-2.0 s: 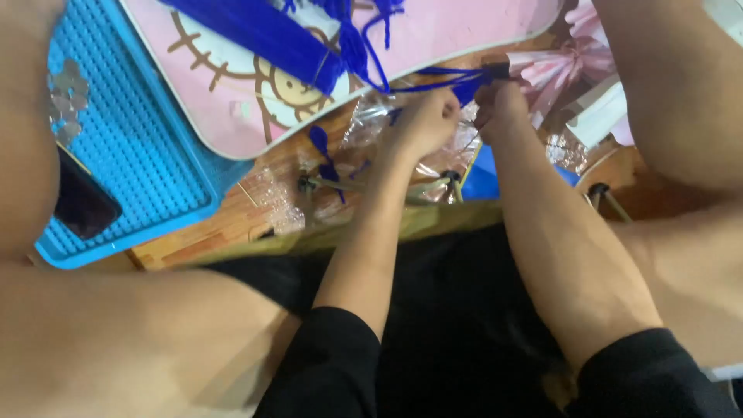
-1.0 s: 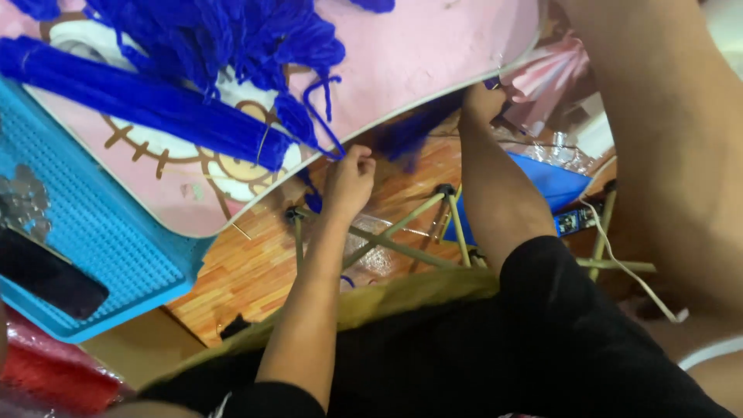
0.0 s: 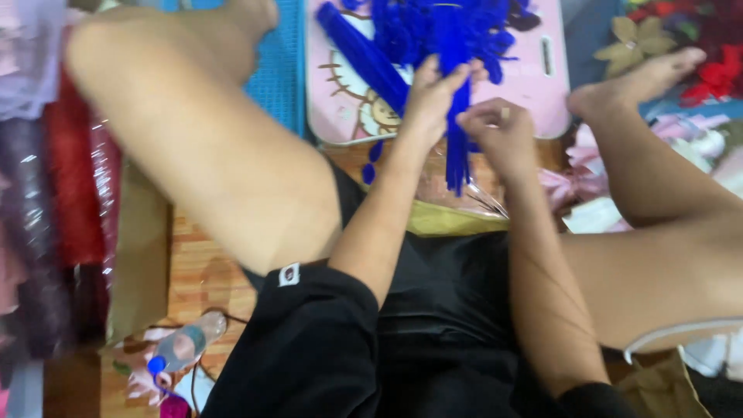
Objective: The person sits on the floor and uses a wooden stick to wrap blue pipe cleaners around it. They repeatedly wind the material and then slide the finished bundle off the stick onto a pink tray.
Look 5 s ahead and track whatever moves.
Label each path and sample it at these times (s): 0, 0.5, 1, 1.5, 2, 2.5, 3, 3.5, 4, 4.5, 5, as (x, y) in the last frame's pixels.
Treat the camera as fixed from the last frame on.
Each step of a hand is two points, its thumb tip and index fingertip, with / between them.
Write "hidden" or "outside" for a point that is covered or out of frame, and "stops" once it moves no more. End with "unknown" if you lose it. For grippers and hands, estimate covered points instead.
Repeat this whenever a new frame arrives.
bundle of straight blue pipe cleaners: (455, 79) (446, 86) (413, 75) (388, 65) stops
thin wooden stick: (505, 114) (500, 113) (519, 120) (492, 115) (491, 120) (490, 125) (489, 132) (572, 113) (587, 120) (549, 110) (521, 104)
blue pipe cleaner folded into a tuft: hidden (472, 94) (482, 113) (476, 91) (527, 54) (525, 82) (349, 78) (511, 89) (512, 85) (510, 101) (441, 90)
left hand: (468, 66)/(466, 58) (451, 65)/(452, 61) (412, 54)/(416, 63) (438, 12)/(458, 18) (510, 73)/(528, 77) (524, 84)/(520, 106) outside (493, 80)/(512, 60) (500, 78)/(512, 83) (505, 102)/(503, 133) (400, 21)/(419, 34)
right hand: (459, 117)/(465, 116) (466, 115)/(470, 126) (496, 124)/(514, 144) (474, 112)/(469, 130) (551, 58)/(555, 36) (533, 71)/(541, 65) (451, 118)/(446, 150) (539, 78)/(518, 88) (523, 92)/(531, 85) (495, 90)/(503, 83) (446, 101)/(448, 105)

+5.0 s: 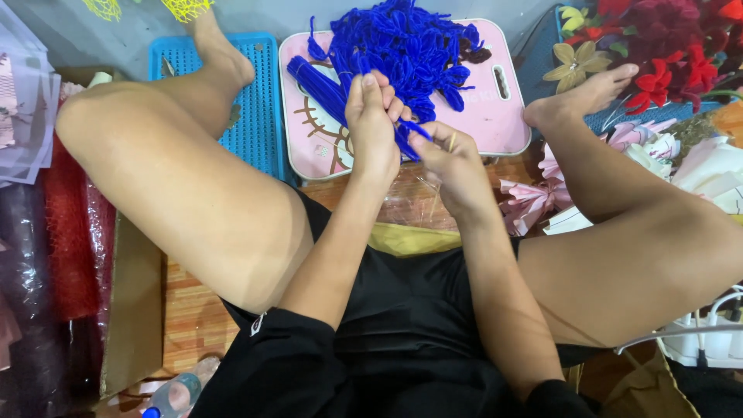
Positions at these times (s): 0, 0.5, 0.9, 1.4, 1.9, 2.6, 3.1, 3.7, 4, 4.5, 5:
thin wooden stick: (483, 134) (467, 132) (483, 136) (496, 139) hidden hidden (463, 137) hidden hidden hidden (488, 129)
blue pipe cleaner folded into a tuft: (409, 129) (429, 130) (445, 129) (460, 121) (464, 117) (469, 135) (435, 107) (445, 118) (493, 133) (490, 132) (455, 110)
left hand: (368, 76)/(385, 85) (387, 104)/(403, 104) (447, 98)/(455, 110) (456, 120)/(462, 143) (457, 121)/(455, 141) (472, 132)/(478, 156) (434, 92)/(451, 95) (448, 125)/(455, 107) (472, 141)/(499, 123) (465, 153)/(489, 101) (442, 99)/(449, 93)
right hand: (413, 137)/(414, 141) (438, 126)/(435, 127) (451, 130)/(452, 130) (472, 119)/(475, 118) (472, 112)/(470, 106) (478, 113)/(470, 122) (436, 123)/(438, 123) (432, 119)/(434, 125) (461, 120)/(466, 125) (474, 121)/(479, 128) (455, 116)/(456, 108)

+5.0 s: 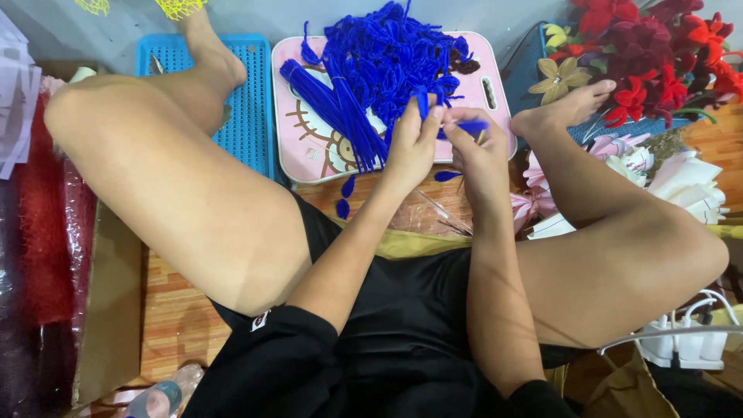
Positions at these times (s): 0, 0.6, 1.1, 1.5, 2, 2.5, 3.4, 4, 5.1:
thin wooden stick: (479, 137) hidden hidden hidden hidden hidden hidden (473, 148) (523, 132)
blue pipe cleaner folded into a tuft: (447, 118) (462, 117) (473, 116) (472, 134) (430, 128) (458, 127) (452, 123) (422, 119) (455, 137)
left hand: (435, 107)/(441, 101) (450, 113)/(457, 128) (466, 123)/(467, 139) (458, 139)/(460, 160) (410, 99)/(423, 108) (460, 122)/(467, 134) (454, 134)/(447, 152) (414, 95)/(427, 98) (460, 120)/(475, 124)
right hand: (448, 124)/(448, 116) (468, 121)/(472, 117) (480, 111)/(484, 111) (474, 123)/(472, 122) (440, 130)/(442, 117) (473, 116)/(477, 108) (456, 117)/(452, 117) (500, 112)/(465, 109) (569, 121)/(541, 119)

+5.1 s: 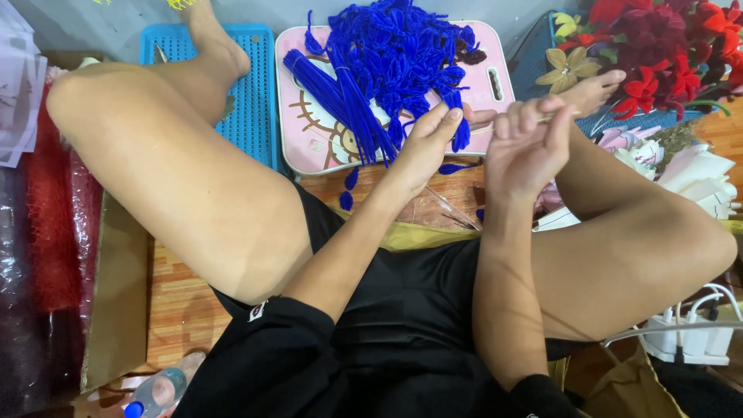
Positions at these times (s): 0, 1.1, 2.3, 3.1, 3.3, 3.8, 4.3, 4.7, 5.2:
thin wooden stick: (528, 121) hidden (399, 115) (436, 130) (443, 141) (452, 133) (425, 157) (399, 160) (370, 135)
blue pipe cleaner folded into a tuft: (459, 125) (407, 116) (411, 117) (445, 138) (450, 138) (467, 142) (434, 156) (410, 158) (406, 26)
left hand: (463, 108)/(479, 112) (401, 98)/(413, 97) (403, 88)/(403, 102) (467, 149)/(488, 46) (480, 165)/(503, 77) (478, 149)/(491, 109) (434, 162)/(418, 154) (411, 165)/(395, 169) (406, 39)/(382, 71)
right hand: (576, 110)/(547, 107) (411, 126)/(403, 138) (421, 126)/(417, 133) (454, 132)/(454, 146) (462, 138)/(458, 152) (476, 127)/(458, 145) (452, 131)/(446, 130) (418, 146)/(405, 135) (407, 33)/(398, 6)

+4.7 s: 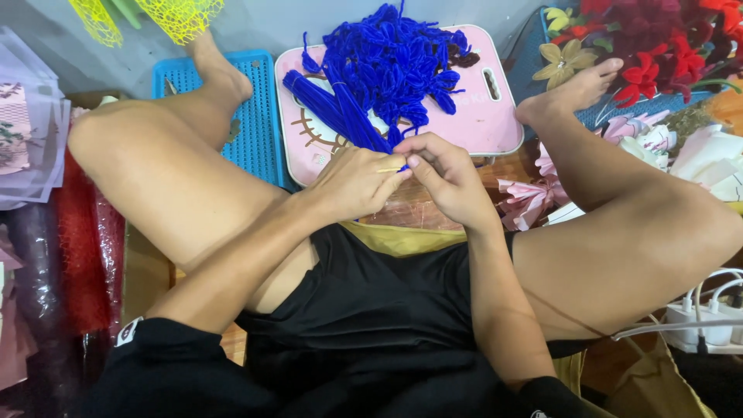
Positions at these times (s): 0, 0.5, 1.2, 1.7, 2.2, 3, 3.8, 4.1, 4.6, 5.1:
thin wooden stick: (392, 170) (368, 147) (351, 132) (371, 112) (519, 78) (508, 95) (486, 96) (547, 82) (548, 74) (548, 94)
blue pipe cleaner folded into a tuft: (403, 167) (382, 46) (295, 69) (337, 103) (457, 39) (458, 74) (438, 60) (463, 89) (431, 100) (439, 106)
long blue pipe cleaner: hidden hidden hidden hidden (494, 73) (485, 69) (458, 107) (485, 71) (425, 95) (437, 98)
left hand: (404, 174)/(390, 179) (383, 58)/(365, 88) (301, 49)/(318, 59) (341, 78)/(348, 77) (473, 16)/outside (468, 53)/(474, 51) (443, 43)/(453, 51) (472, 84)/(459, 56) (435, 109)/(450, 103) (421, 105)/(436, 113)
right hand: (409, 155)/(396, 145) (382, 53)/(372, 30) (350, 140)/(365, 132) (380, 127)/(381, 136) (487, 81)/(475, 79) (481, 91)/(472, 108) (462, 106)/(456, 102) (502, 82)/(491, 76) (480, 103)/(464, 91) (504, 80)/(496, 74)

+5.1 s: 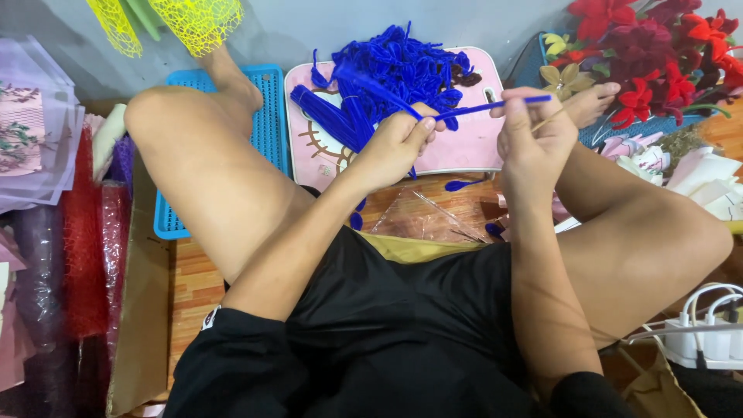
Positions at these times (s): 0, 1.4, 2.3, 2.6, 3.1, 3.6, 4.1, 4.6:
thin wooden stick: (555, 113) (550, 105) (585, 141) (599, 156) (502, 157) (430, 158) (400, 185) (437, 112)
blue pipe cleaner folded into a tuft: (448, 122) hidden (447, 163) (451, 167) (462, 186) hidden hidden hidden
long blue pipe cleaner: (447, 114) (465, 143) (499, 142) (504, 146) (538, 139) (500, 123) (511, 128) (427, 130)
left hand: (431, 120)/(445, 128) (433, 168)/(412, 182) (479, 178)/(468, 163) (487, 188)/(470, 166) (470, 165)/(466, 180) (422, 145)/(425, 162) (414, 153)/(394, 169) (421, 147)/(420, 144)
right hand: (513, 99)/(505, 92) (494, 117)/(495, 103) (587, 101)/(587, 115) (594, 119)/(587, 129) (636, 110)/(625, 126) (450, 140)/(440, 122) (418, 154)/(430, 160) (432, 140)/(440, 149)

